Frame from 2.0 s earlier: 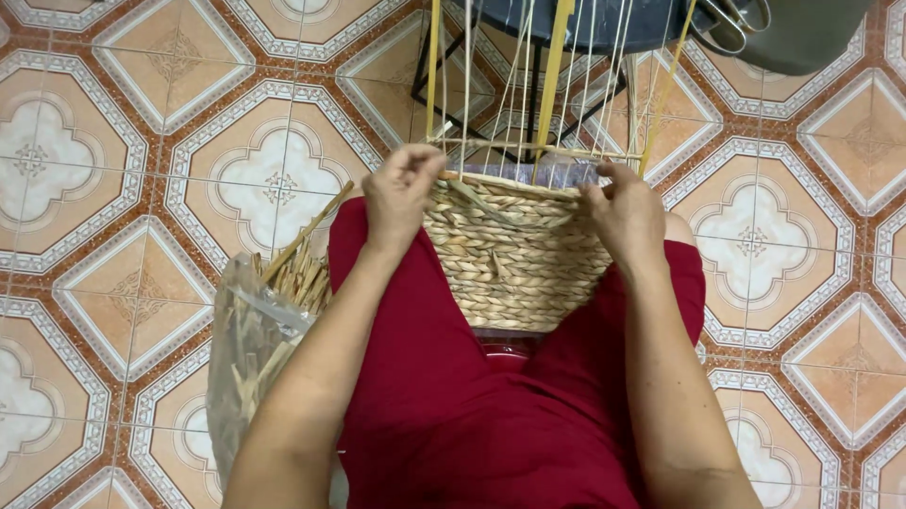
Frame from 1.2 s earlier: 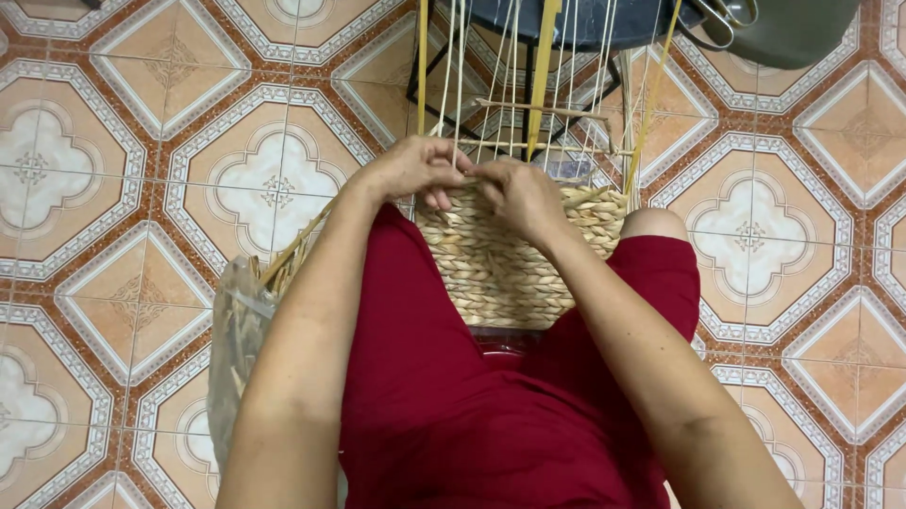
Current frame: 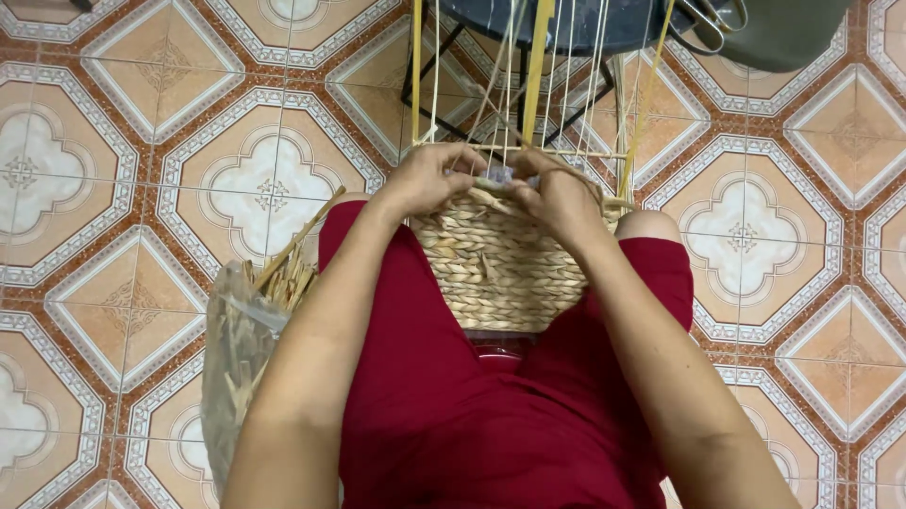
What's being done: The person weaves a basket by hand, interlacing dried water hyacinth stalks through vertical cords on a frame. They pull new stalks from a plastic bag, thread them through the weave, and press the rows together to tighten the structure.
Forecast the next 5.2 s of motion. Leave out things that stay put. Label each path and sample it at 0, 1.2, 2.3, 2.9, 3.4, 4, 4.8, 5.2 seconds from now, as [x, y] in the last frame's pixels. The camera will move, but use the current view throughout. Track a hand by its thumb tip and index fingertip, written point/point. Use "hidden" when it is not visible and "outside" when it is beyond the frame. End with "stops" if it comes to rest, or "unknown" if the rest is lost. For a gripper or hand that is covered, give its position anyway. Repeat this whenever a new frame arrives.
greenish dried water hyacinth stalk: [490, 182] [525, 155] [573, 157] [550, 160] [533, 188] [543, 197] [551, 196] [555, 197]
long tan water hyacinth stalk: hidden hidden hidden hidden hidden hidden [316, 152] [365, 281]
left hand: [474, 183]/[480, 172] [469, 169]/[473, 171] [503, 181]/[497, 182] [503, 177]/[498, 174] [497, 160]/[503, 159] [303, 296]/[296, 292] [322, 164]/[331, 145] [503, 182]/[498, 182]
right hand: [511, 174]/[511, 155] [509, 137]/[505, 144] [534, 170]/[527, 158] [526, 172]/[518, 178] [531, 191]/[550, 186] [568, 221]/[585, 222] [581, 220]/[593, 220] [589, 217]/[596, 210]

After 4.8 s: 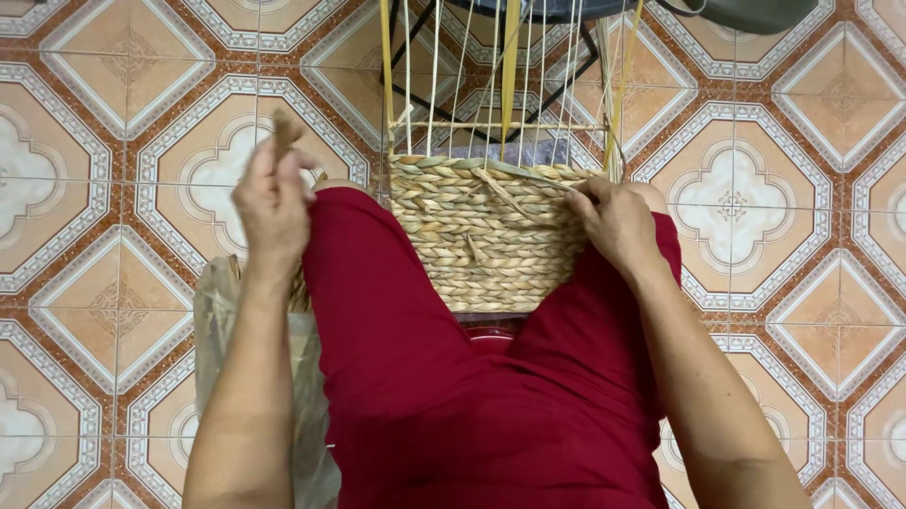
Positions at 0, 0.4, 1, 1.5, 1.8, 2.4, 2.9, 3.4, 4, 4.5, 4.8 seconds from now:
long tan water hyacinth stalk: [285, 139] [348, 270] [556, 151] [671, 198] [647, 214] [621, 186] [629, 203] [625, 190] [636, 203] [640, 209] [650, 210]
left hand: [292, 152]/[300, 130] [484, 161]/[478, 161] [485, 160]/[481, 152] [484, 163]/[481, 159] [483, 167]/[481, 168] [494, 143]/[488, 132] [502, 161]/[494, 159] [495, 151]/[495, 155] [493, 157]/[497, 154] [500, 156]/[495, 156] [477, 150]/[476, 141]
right hand: [564, 197]/[577, 197] [572, 193]/[579, 186] [759, 78]/[753, 75] [562, 143]/[562, 141] [498, 162]/[503, 153] [510, 220]/[520, 213] [525, 152]/[537, 142] [541, 142]/[533, 138] [511, 145]/[514, 132] [521, 165]/[534, 160] [588, 154]/[586, 164]

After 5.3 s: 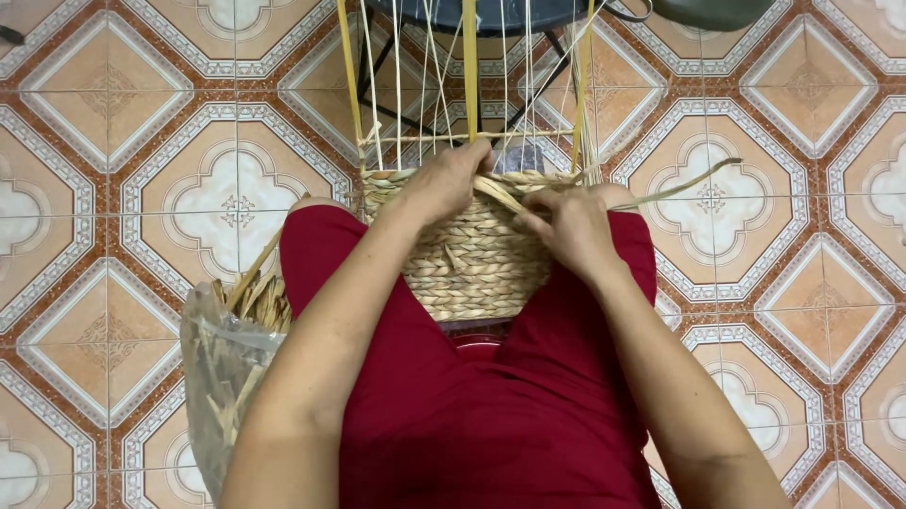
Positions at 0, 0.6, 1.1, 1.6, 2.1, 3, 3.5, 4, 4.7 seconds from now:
long tan water hyacinth stalk: [612, 208] [578, 134] [548, 99] [546, 163] [583, 180] [539, 194] [535, 186] [534, 177] [631, 101]
left hand: [469, 171]/[485, 166] [487, 167]/[487, 162] [477, 167]/[479, 160] [493, 169]/[499, 164] [485, 145]/[485, 146] [501, 155]/[496, 156] [505, 153]/[506, 153] [517, 160]/[516, 156] [511, 160]/[513, 159]
right hand: [530, 203]/[538, 197] [510, 178]/[502, 169] [505, 124]/[501, 120] [533, 154]/[534, 136] [520, 203]/[538, 184] [587, 140]/[580, 142] [539, 175]/[565, 170] [545, 180]/[554, 167] [577, 122]/[572, 128]

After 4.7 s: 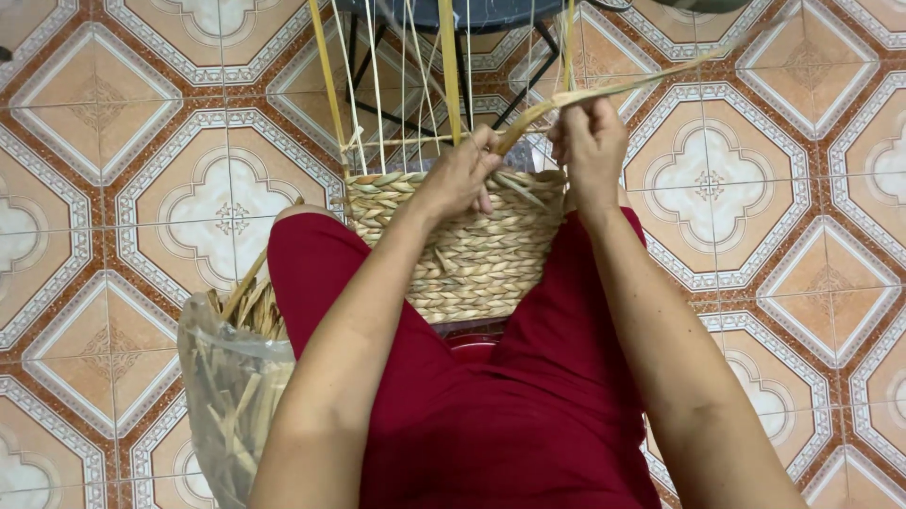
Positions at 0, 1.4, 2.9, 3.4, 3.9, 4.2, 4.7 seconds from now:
long tan water hyacinth stalk: [616, 89] [528, 169] [544, 183] stops
wide pale water hyacinth stalk: hidden hidden hidden hidden hidden [220, 275] [349, 249]
left hand: [497, 156]/[498, 154] [499, 154]/[499, 140] [530, 160]/[534, 157] [282, 152]/[281, 136] [275, 313]/[275, 314] [220, 274]/[223, 281] [481, 185]/[484, 180]
right hand: [561, 114]/[557, 120] [543, 178]/[548, 170] [557, 158]/[561, 140] [549, 170]/[572, 168] [548, 168]/[571, 168] [550, 170]/[571, 171] [550, 168]/[547, 166]

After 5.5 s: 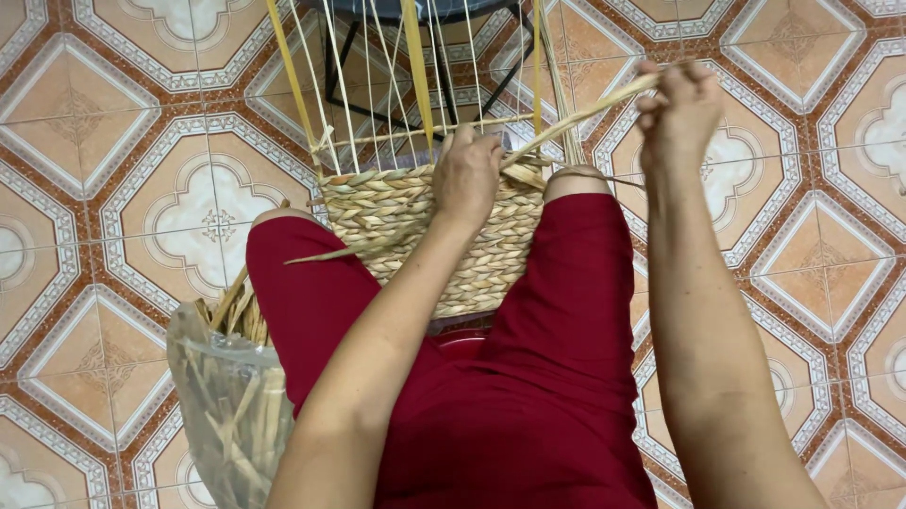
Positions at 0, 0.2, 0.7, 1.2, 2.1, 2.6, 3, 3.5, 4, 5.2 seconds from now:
long tan water hyacinth stalk: [527, 177] [527, 177] [521, 176] [510, 172] [578, 88] [575, 107] [542, 147] [536, 159] hidden hidden
wide pale water hyacinth stalk: [521, 151] [686, 66] [608, 164] [596, 171] [555, 158] [552, 195] [563, 191] [562, 193] [543, 158] [480, 96]
left hand: [505, 152]/[498, 142] [506, 153]/[503, 143] [494, 163]/[492, 152] [500, 147]/[493, 143] [513, 145]/[502, 146] [514, 140]/[508, 141] [522, 149]/[531, 139] [515, 140]/[515, 145] [532, 163]/[533, 144] [531, 146]/[529, 143]
right hand: [672, 68]/[678, 53] [882, 12]/[890, 7] [516, 160]/[515, 147] [507, 162]/[522, 151] [531, 146]/[536, 139] [579, 120]/[567, 124] [560, 144]/[560, 131] [546, 168]/[562, 174] [540, 161]/[546, 150] [540, 138]/[531, 120]

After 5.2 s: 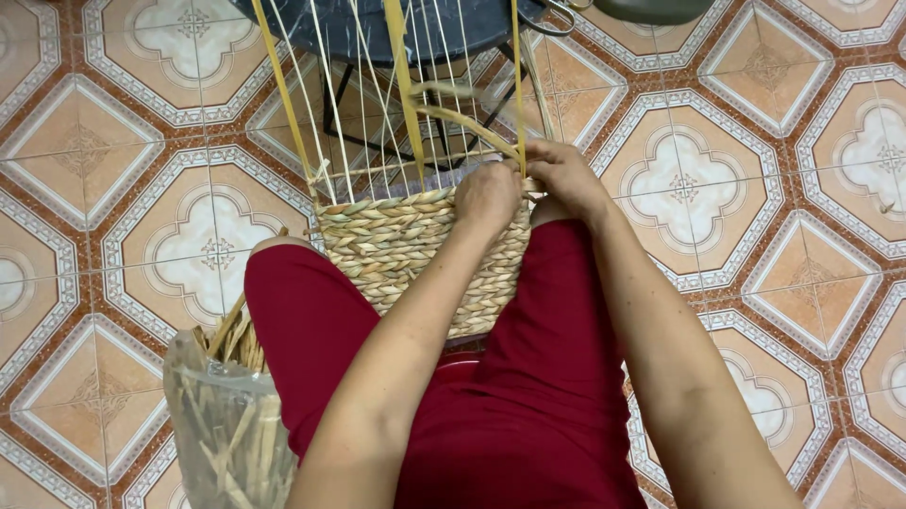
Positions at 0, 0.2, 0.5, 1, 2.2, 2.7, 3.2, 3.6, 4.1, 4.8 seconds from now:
wide pale water hyacinth stalk: [470, 124] [496, 144] [494, 143] [538, 151] [442, 218] [458, 237] [459, 251] [471, 271] [477, 272] [424, 216]
left hand: [519, 170]/[518, 168] [509, 166]/[510, 176] [513, 165]/[516, 165] [496, 155]/[497, 155] [524, 165]/[527, 168] [521, 175]/[518, 171] [516, 157]/[505, 158] [505, 168]/[498, 172] [512, 193]/[498, 182] [506, 249]/[504, 262]
right hand: [527, 162]/[518, 147] [534, 159]/[529, 155] [551, 153]/[532, 135] [579, 150]/[564, 144] [535, 185]/[537, 172] [529, 172]/[542, 168] [528, 183]/[513, 167] [519, 171]/[514, 165] [531, 178]/[527, 153] [506, 162]/[508, 153]

